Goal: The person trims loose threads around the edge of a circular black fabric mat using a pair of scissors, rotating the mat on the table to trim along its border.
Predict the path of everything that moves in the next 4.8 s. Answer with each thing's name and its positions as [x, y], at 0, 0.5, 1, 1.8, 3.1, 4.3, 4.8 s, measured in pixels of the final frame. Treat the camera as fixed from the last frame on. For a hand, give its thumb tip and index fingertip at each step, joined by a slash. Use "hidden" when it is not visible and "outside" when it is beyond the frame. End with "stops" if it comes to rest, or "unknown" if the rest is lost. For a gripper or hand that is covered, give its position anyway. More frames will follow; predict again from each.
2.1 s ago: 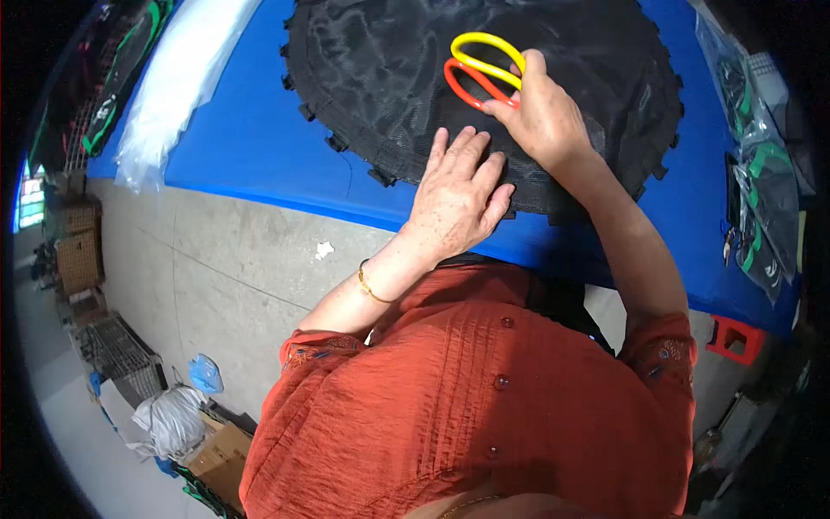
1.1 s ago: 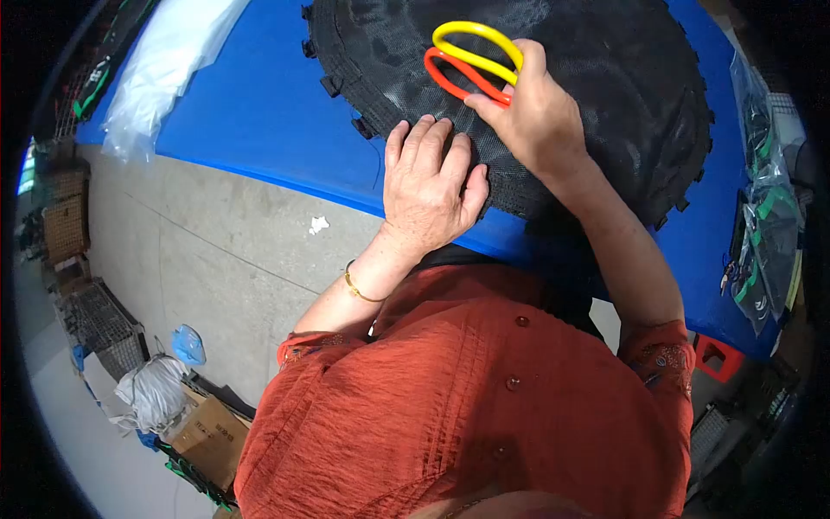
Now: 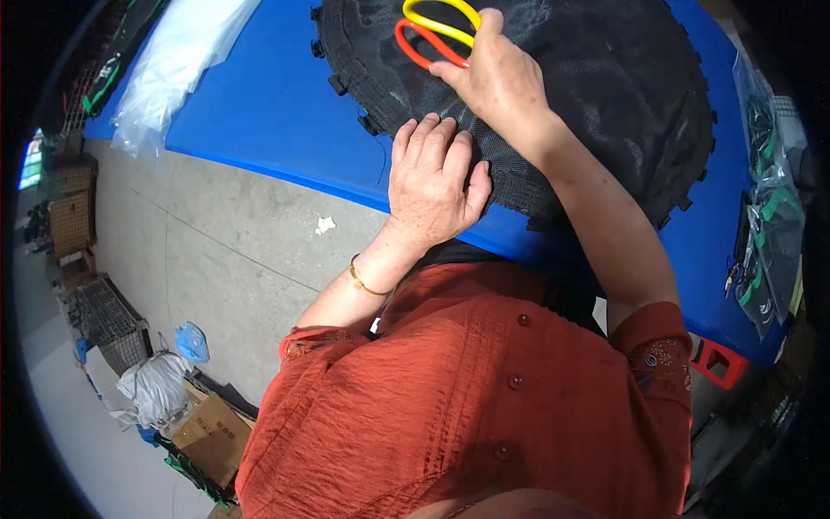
scissors with red and yellow handles: [453, 39] [435, 47] [436, 40] [449, 43] [422, 54] [479, 91] [484, 78]
left hand: [479, 165]/[470, 134] [480, 168]/[466, 136] [478, 166]/[469, 137] [478, 167]/[468, 139] [476, 166]/[462, 147] stops
right hand: [436, 69]/[480, 28] [424, 77]/[464, 39] [423, 66]/[464, 31] [437, 69]/[477, 40] [415, 83]/[452, 49] [465, 118]/[508, 77] [467, 112]/[510, 75]

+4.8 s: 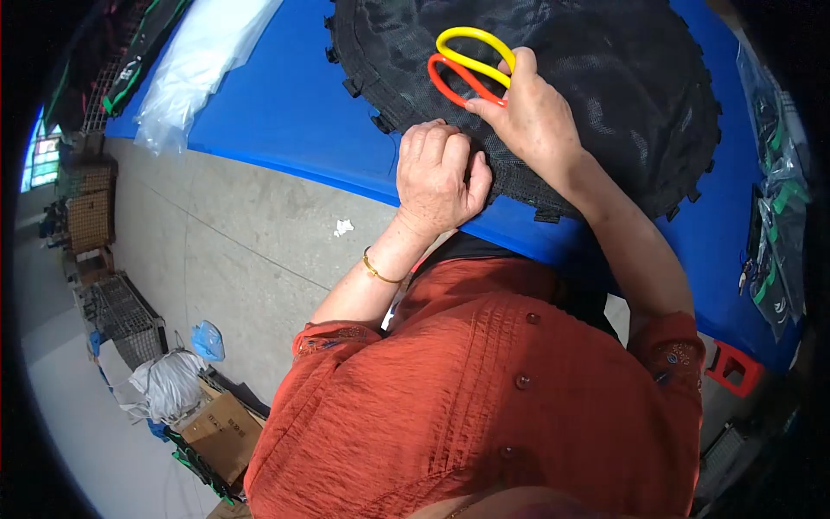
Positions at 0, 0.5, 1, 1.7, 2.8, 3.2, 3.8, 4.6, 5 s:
scissors with red and yellow handles: [485, 74] [518, 77] [507, 89] [479, 74] [511, 81] [548, 42] [534, 34] [481, 53] [459, 48]
left hand: [476, 155]/[467, 142] [475, 153]/[471, 143] [475, 157]/[469, 145] [472, 154]/[469, 145] [472, 154]/[470, 148] [481, 152]/[473, 120] [487, 154]/[484, 111] unknown
right hand: [471, 106]/[510, 70] [502, 101]/[542, 67] [494, 116]/[532, 77] [467, 102]/[507, 69] [498, 107]/[538, 74] [528, 61]/[574, 42] [518, 60]/outside [468, 88]/[487, 12] [449, 80]/[463, 4]

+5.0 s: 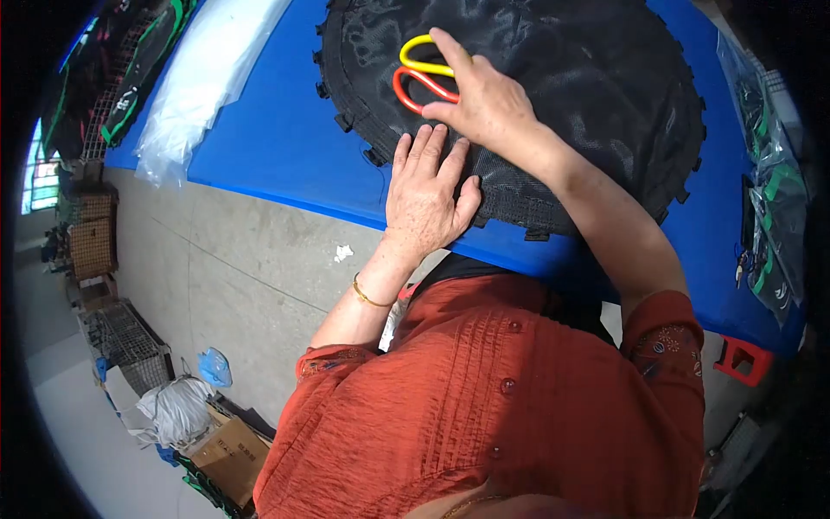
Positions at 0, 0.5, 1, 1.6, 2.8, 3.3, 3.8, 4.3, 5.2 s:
scissors with red and yellow handles: [438, 78] [468, 60] [495, 84] [521, 98] [498, 163] [476, 152] [418, 102] [445, 104] [462, 95]
left hand: [472, 182]/[463, 142] [468, 181]/[464, 146] [467, 180]/[466, 152] [459, 175]/[454, 160] [478, 174]/[479, 117] [501, 164]/[486, 132] [410, 89]/[423, 87] [441, 81]/[448, 76] [426, 55]/[469, 84]
right hand: [431, 110]/[439, 34] [457, 91]/[478, 23] [485, 116]/[511, 44] [507, 129]/[537, 53] [526, 179]/[513, 159] [505, 152]/[491, 136] [634, 128]/[644, 111] stops

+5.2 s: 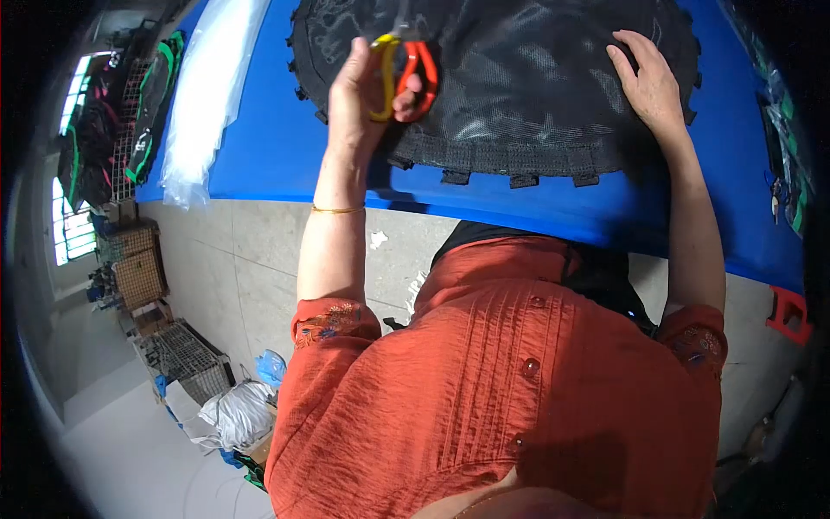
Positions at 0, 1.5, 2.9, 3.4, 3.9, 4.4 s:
scissors with red and yellow handles: [402, 62] [412, 69] [538, 83] [527, 71] [493, 85] [549, 108]
round black fabric mat: [493, 47] [493, 47] [520, 50] [534, 54] [531, 67] [538, 73]
left hand: [354, 39]/[409, 51] [370, 51]/[419, 60] [505, 47]/[545, 81] [489, 39]/[530, 69] [448, 51]/[494, 77] [513, 70]/[551, 104]
right hand: [613, 49]/[621, 34] [614, 49]/[619, 32] [619, 52]/[620, 37] [623, 75]/[631, 53] [624, 126]/[632, 85] [626, 121]/[628, 84]

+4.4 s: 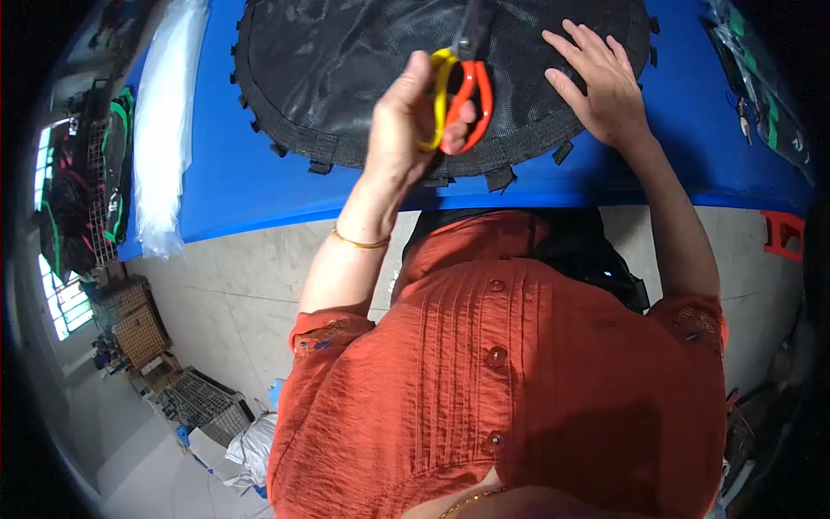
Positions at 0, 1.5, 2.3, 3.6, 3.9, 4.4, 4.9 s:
scissors with red and yellow handles: [460, 78] [437, 49] [454, 45] [372, 101] [436, 80] [474, 64] [451, 60]
left hand: [411, 52]/[463, 73] [394, 22]/[442, 39] [412, 20]/[462, 39] [317, 87]/[371, 86] [385, 55]/[438, 69] [432, 32]/[477, 62] [405, 30]/[456, 57]
right hand: [556, 71]/[548, 33] [520, 87]/[526, 47] [530, 88]/[526, 51] [505, 100]/[528, 54] [530, 80]/[533, 57] [570, 52]/[588, 17] [571, 50]/[587, 17]

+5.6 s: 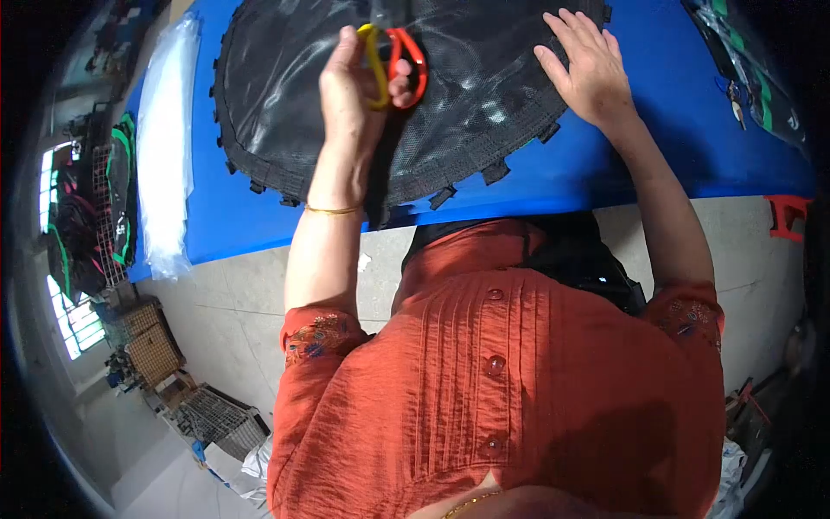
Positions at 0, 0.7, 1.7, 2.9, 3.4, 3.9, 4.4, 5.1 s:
scissors with red and yellow handles: [386, 49] [457, 53] [416, 96] [346, 137] [461, 84] [460, 81] [449, 84] [431, 30]
left hand: [341, 30]/[388, 36] [417, 22]/[463, 45] [372, 71]/[423, 90] [296, 127]/[349, 123] [429, 51]/[474, 83] [421, 50]/[466, 78] [405, 54]/[454, 76] [396, 3]/[438, 29]

